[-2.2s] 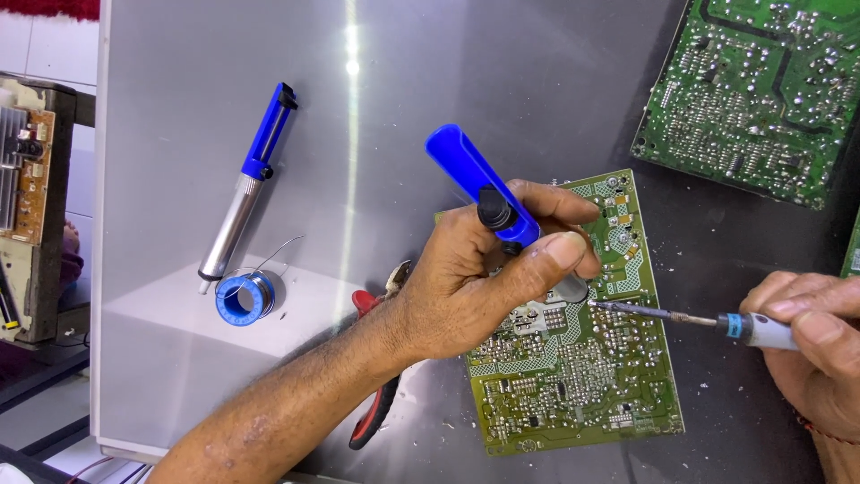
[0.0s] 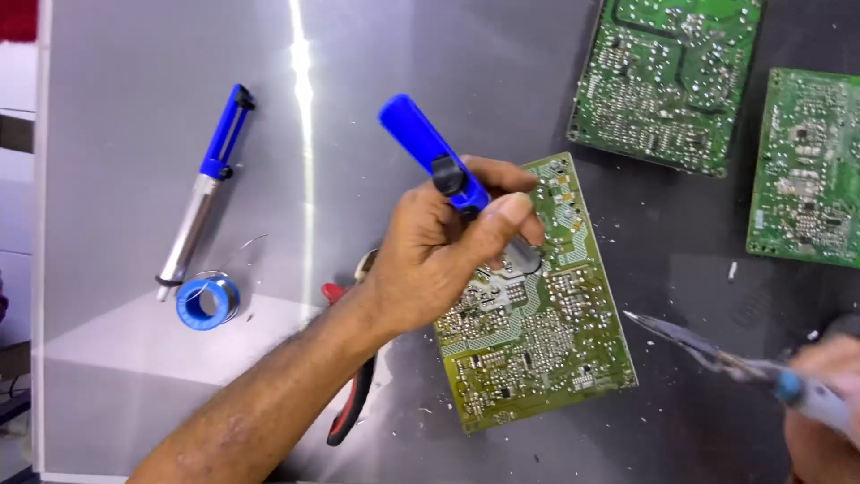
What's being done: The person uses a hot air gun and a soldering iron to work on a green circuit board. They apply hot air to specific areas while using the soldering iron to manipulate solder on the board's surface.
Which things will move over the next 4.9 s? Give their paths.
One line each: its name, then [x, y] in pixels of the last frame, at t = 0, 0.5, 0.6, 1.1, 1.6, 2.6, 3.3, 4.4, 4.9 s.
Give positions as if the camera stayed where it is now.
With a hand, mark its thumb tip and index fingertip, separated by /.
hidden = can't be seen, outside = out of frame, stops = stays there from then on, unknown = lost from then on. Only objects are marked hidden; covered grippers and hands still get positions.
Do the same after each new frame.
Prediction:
soldering iron with grey handle: [787, 387] [710, 294] [690, 295] [677, 298] [681, 301] [677, 302] [682, 299] [673, 297] [680, 298]
left hand: [515, 208]/[535, 188] [507, 202]/[522, 184] [508, 201]/[523, 184] [509, 201]/[524, 191] [509, 201]/[519, 227] [511, 202]/[524, 193] stops
right hand: [842, 393]/[817, 369] [751, 307]/[751, 284] [748, 293]/[739, 285] [729, 296]/[714, 282] [734, 296]/[717, 284] [731, 299]/[714, 284] [734, 293]/[718, 280] stops

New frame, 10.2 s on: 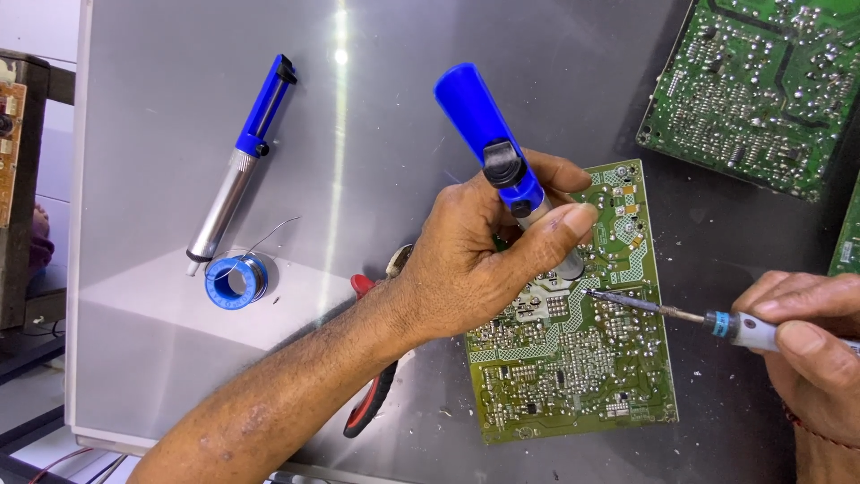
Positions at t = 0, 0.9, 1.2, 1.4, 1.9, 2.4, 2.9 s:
soldering iron with grey handle: [720, 324] [708, 327] stops
left hand: [580, 220]/[582, 187] [582, 221]/[583, 187] [581, 221]/[583, 188] [581, 224]/[582, 191] [584, 227]/[580, 201] [583, 229]/[576, 204] [588, 225]/[578, 216]
right hand: [788, 332]/[765, 311] [779, 336]/[755, 311] [775, 336]/[750, 308] [774, 338]/[748, 310] [772, 338]/[746, 309] [769, 335]/[739, 308] [771, 333]/[737, 304]

